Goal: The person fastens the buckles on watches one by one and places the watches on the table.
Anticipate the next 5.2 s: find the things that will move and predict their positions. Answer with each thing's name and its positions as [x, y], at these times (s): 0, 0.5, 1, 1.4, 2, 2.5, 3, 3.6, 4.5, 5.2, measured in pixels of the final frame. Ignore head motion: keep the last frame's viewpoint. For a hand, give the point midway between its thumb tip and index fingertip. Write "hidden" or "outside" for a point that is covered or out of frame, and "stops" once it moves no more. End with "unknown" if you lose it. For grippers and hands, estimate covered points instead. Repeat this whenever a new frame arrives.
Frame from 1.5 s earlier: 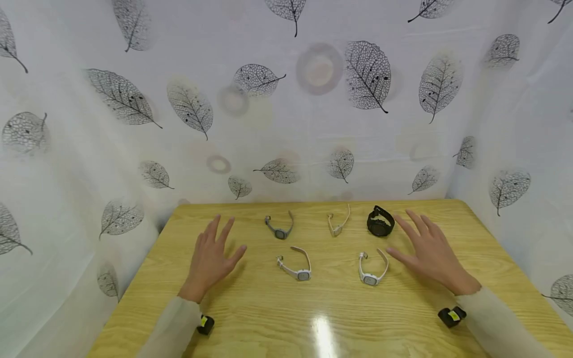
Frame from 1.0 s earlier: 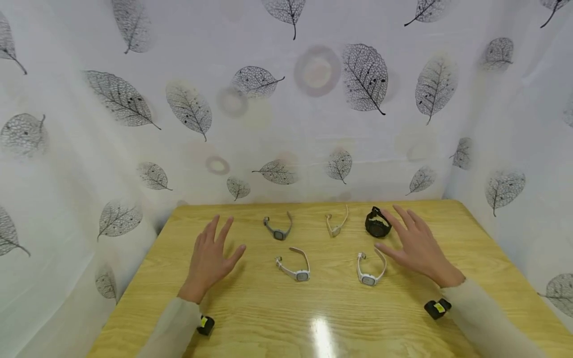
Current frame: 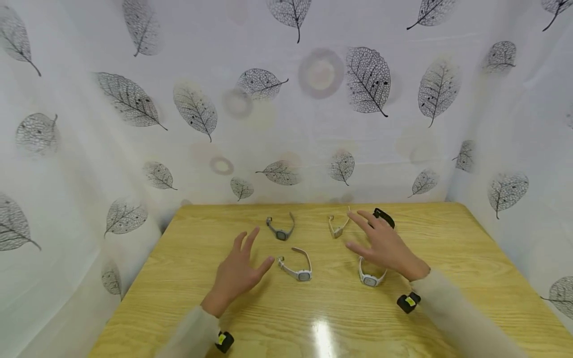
white wristwatch: [303, 273] [303, 273] [303, 273] [303, 273] [304, 273] [304, 274] [303, 274] [304, 270] [308, 261] [311, 263]
left hand: [265, 244] [280, 251] [288, 255] [288, 256] [291, 258] [291, 263] [289, 264] [292, 255] [296, 240] [299, 238]
right hand: [348, 230] [328, 238] [312, 244] [305, 248] [303, 256] [303, 259] [303, 257] [305, 248] [311, 237] [316, 235]

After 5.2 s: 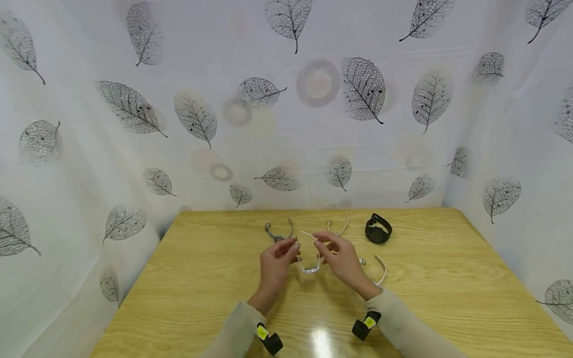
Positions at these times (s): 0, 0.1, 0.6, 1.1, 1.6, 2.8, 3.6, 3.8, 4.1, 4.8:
white wristwatch: [310, 267] [310, 269] [310, 271] [310, 271] [309, 273] [307, 268] [309, 268] [308, 267] [302, 262] [303, 251]
left hand: [297, 243] [298, 244] [297, 245] [300, 245] [308, 251] [300, 245] [306, 251] [306, 251] [308, 246] [310, 249]
right hand: [314, 240] [315, 241] [315, 245] [312, 248] [310, 248] [310, 257] [308, 255] [308, 255] [313, 246] [302, 239]

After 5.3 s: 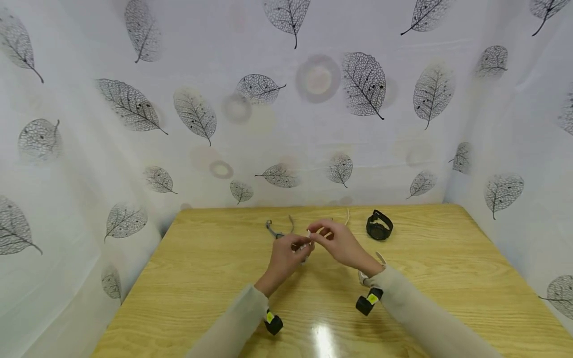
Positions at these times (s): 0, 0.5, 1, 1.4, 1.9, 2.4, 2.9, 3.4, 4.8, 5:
white wristwatch: [306, 249] [310, 251] [309, 253] [308, 257] [308, 257] [309, 247] [309, 247] [306, 254] [305, 261] [305, 261]
right hand: [307, 234] [316, 231] [316, 231] [315, 234] [314, 234] [314, 238] [315, 245] stops

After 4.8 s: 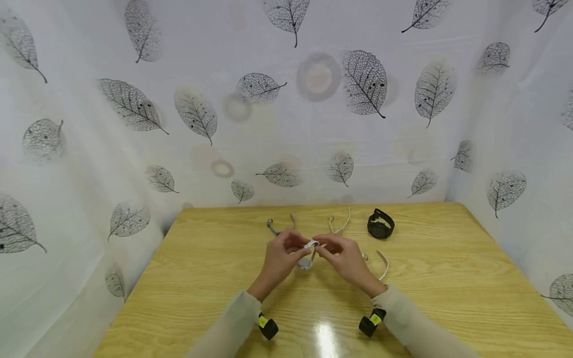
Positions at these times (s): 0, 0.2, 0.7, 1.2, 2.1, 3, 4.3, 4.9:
white wristwatch: [306, 260] [306, 260] [308, 261] [308, 262] [308, 259] [303, 254] [295, 260] [292, 263]
left hand: [307, 246] [306, 246] [306, 245] [305, 246] [303, 244] [298, 244] [290, 256] [288, 260]
right hand: [314, 244] [313, 244] [312, 245] [314, 245] [311, 237] [307, 240] [297, 253] [294, 258]

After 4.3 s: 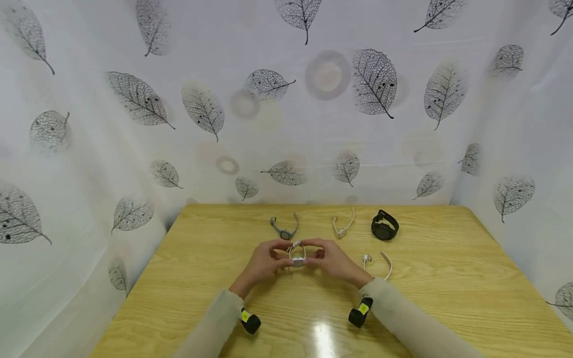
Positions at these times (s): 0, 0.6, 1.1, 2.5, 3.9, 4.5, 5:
left hand: [294, 255] [291, 259] [291, 259] [306, 243] [360, 256] [371, 260] [371, 264]
right hand: [301, 252] [297, 257] [298, 257] [325, 243] [389, 251] [386, 260] [385, 264]

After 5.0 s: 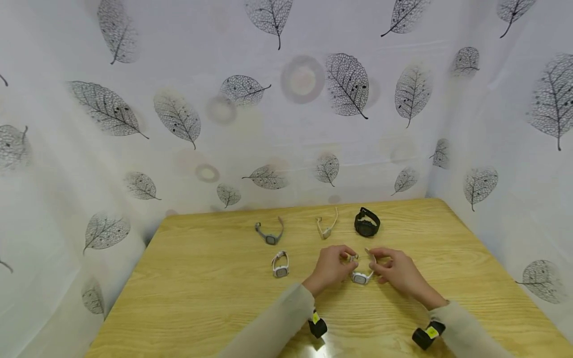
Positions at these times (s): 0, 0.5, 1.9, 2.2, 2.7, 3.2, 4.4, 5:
left hand: [357, 261] [355, 262] [351, 255] [348, 252] [345, 249] [346, 246] [347, 241] [349, 246]
right hand: [369, 260] [370, 261] [370, 248] [368, 245] [366, 245] [367, 239] [356, 251] [354, 248]

